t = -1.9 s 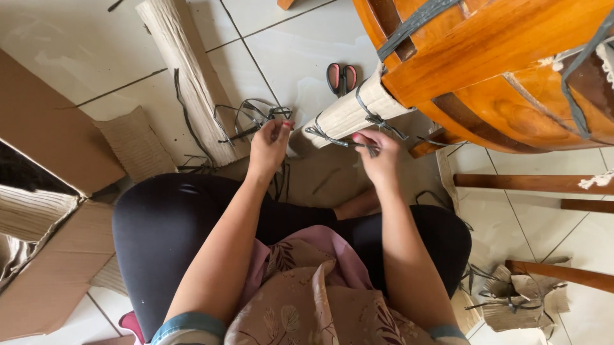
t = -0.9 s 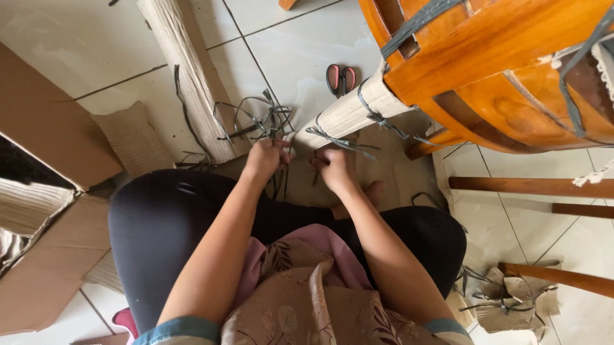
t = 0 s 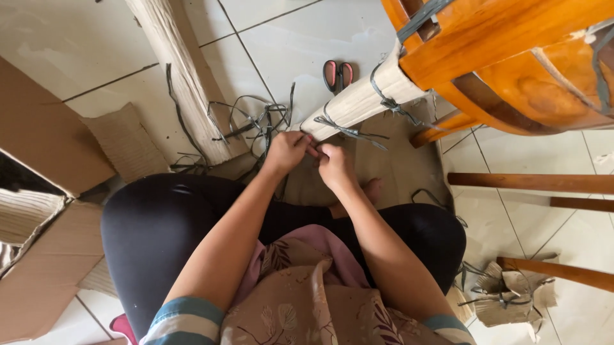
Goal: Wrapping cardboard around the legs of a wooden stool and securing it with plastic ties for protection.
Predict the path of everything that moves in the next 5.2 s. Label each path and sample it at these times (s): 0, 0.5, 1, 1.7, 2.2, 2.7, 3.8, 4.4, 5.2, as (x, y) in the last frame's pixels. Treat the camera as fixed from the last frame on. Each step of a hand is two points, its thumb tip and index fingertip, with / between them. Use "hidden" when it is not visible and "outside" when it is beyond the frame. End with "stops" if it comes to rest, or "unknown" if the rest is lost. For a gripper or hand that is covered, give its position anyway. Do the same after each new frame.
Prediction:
left hand: (313, 142)/(311, 148) (317, 149)/(314, 144) (317, 151)/(316, 144) (312, 155)/(311, 152) (314, 151)/(315, 155) (299, 136)/(306, 149) (269, 121)/(283, 132) (303, 138)/(303, 137) (309, 140)/(307, 137)
right hand: (324, 156)/(315, 155) (308, 169)/(309, 170) (317, 159)/(322, 157) (311, 142)/(317, 141) (315, 143)/(319, 143) (317, 153)/(321, 145) (322, 139)/(324, 134) (342, 133)/(341, 129) (322, 143)/(324, 148)

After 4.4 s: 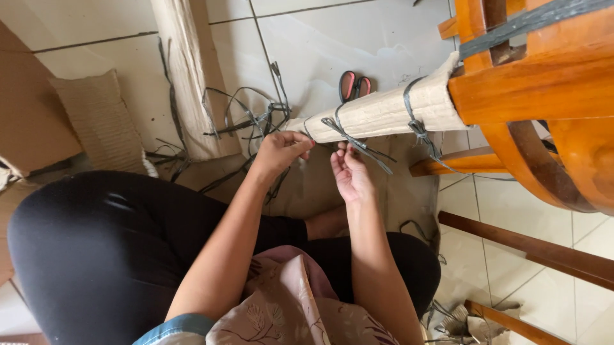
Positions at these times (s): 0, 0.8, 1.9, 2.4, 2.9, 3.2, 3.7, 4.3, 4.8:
short gray plastic tie: (310, 137) (314, 142) (316, 142) (315, 140) (319, 140) (318, 141) (314, 141) (315, 138) (318, 123)
left hand: (310, 145)/(310, 144) (316, 149)/(314, 144) (315, 150)/(312, 145) (312, 150)/(310, 151) (316, 149)/(311, 143) (310, 146)/(318, 141) (310, 150)/(311, 146) (307, 139)/(302, 133) (275, 145)/(276, 145)
right hand: (348, 148)/(347, 144) (326, 154)/(327, 160) (318, 151)/(319, 147) (319, 148)/(320, 148) (326, 145)/(338, 141) (328, 144)/(338, 138) (322, 146)/(333, 138) (326, 147)/(336, 139) (307, 132)/(329, 125)

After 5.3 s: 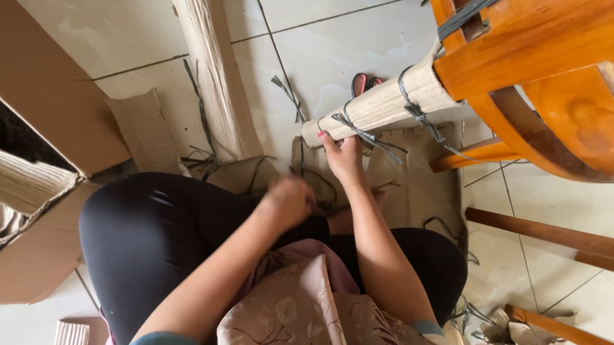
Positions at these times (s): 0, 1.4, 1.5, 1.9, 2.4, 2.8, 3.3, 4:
orange wooden chair with cardboard padding: (537, 67) (537, 67) (537, 67) (537, 67) outside outside outside outside
tangled bunch of gray plastic ties: (297, 182) (323, 176) stops
left hand: (308, 206)/(311, 204) (334, 223)/(337, 213) (357, 223)/(368, 200) (466, 238)/(508, 224) (445, 237)/(465, 242) (410, 179)/(398, 168) (435, 161)/(468, 117) (424, 143)/(427, 26)
right hand: (319, 132)/(334, 125) (457, 178)/(453, 166) (504, 168)/(502, 159) (515, 118)/(540, 114) (484, 115)/(517, 103) (468, 109)/(472, 109) (493, 110)/(534, 110) (472, 86)/(493, 106)

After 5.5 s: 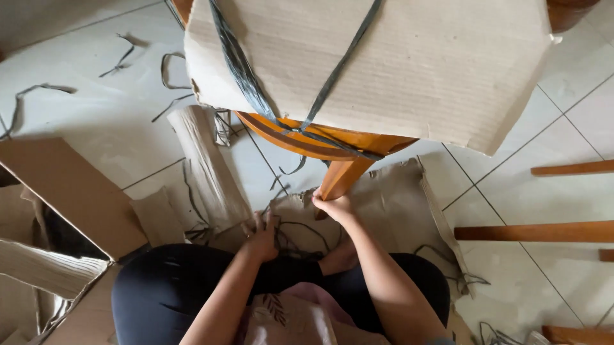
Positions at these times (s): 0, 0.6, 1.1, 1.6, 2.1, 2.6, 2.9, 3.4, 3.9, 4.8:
orange wooden chair with cardboard padding: (360, 81) (311, 84) (278, 90) stops
curled corrugated cardboard sleeve: (208, 168) (208, 168) (208, 168) (208, 168) (185, 171) (53, 278) (132, 303) (231, 207) (276, 177) (274, 185)
left hand: (275, 253)/(268, 214) (297, 263)/(309, 260) (318, 284)/(336, 278) (307, 280)/(311, 277) (304, 271)/(301, 270) (323, 264)/(313, 255) (317, 252)/(307, 245) (295, 217)/(260, 187) (301, 230)/(271, 206) (355, 282)/(367, 263)
right hand: (315, 198)/(317, 195) (289, 193)/(293, 189) (268, 191)/(277, 187) (283, 228)/(295, 238) (253, 208)/(265, 223) (259, 229)/(273, 248) (291, 236)/(322, 261) (284, 186)/(297, 168) (350, 197)/(352, 187) (341, 226)/(341, 224)

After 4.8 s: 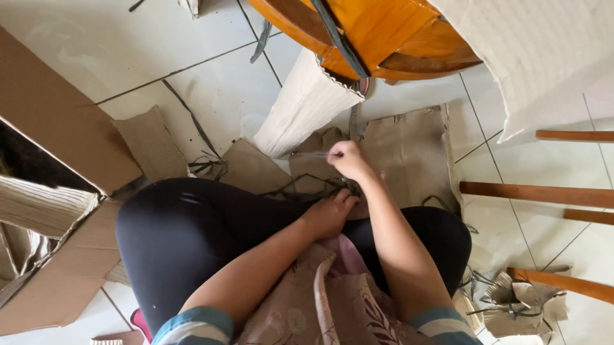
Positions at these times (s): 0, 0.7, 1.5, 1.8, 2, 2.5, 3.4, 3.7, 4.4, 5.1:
curled corrugated cardboard sleeve: (305, 107) (305, 107) (305, 107) (305, 107) (305, 107) (305, 107) (305, 85) (287, 72) (249, 85) (240, 83)
long gray plastic tie: (321, 155) (378, 158) (332, 150) (353, 172) (374, 137) (350, 105) (301, 42) (304, 46) (308, 62) (338, 106)
left hand: (340, 217)/(353, 199) (333, 209)/(339, 191) (354, 149)/(353, 172) (342, 146)/(357, 157) (352, 174)/(344, 192) (273, 76)/(282, 87) (304, 75)/(310, 56) (315, 90)/(327, 76) (329, 86)/(333, 75) (325, 95)/(339, 87)
right hand: (330, 160)/(329, 158) (372, 122)/(378, 115) (354, 171)/(351, 165) (373, 206)/(369, 198) (390, 166)/(391, 159) (386, 72)/(377, 70) (342, 98)/(358, 91) (356, 71)/(365, 73) (366, 102)/(363, 89) (354, 120)/(354, 101)

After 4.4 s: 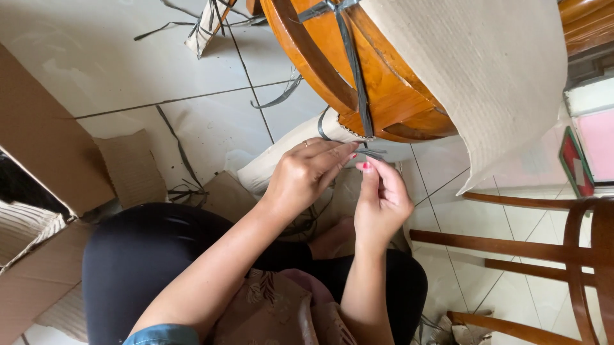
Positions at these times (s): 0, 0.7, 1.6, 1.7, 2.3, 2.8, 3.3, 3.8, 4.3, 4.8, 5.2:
long gray plastic tie: (331, 132) (349, 167) (335, 143) (335, 145) (329, 148) (335, 155) (338, 153) (339, 153) (360, 159) (358, 165) (345, 164)
left hand: (351, 154)/(354, 147) (351, 161)/(359, 156) (340, 153)/(335, 156) (339, 150)/(332, 155) (311, 130)/(318, 144) (254, 181)/(253, 147) (328, 217)/(325, 211) (310, 176)/(310, 161) (349, 160)/(350, 155) (349, 170)/(355, 160) (343, 167)/(341, 168)
right hand: (368, 166)/(368, 156) (353, 177)/(355, 162) (354, 162)/(345, 164) (357, 162)/(339, 161) (355, 157)/(342, 161) (361, 177)/(350, 190) (359, 178)/(351, 195) (359, 177)/(346, 195) (345, 208)/(372, 172) (336, 185)/(315, 174) (353, 165)/(349, 158)

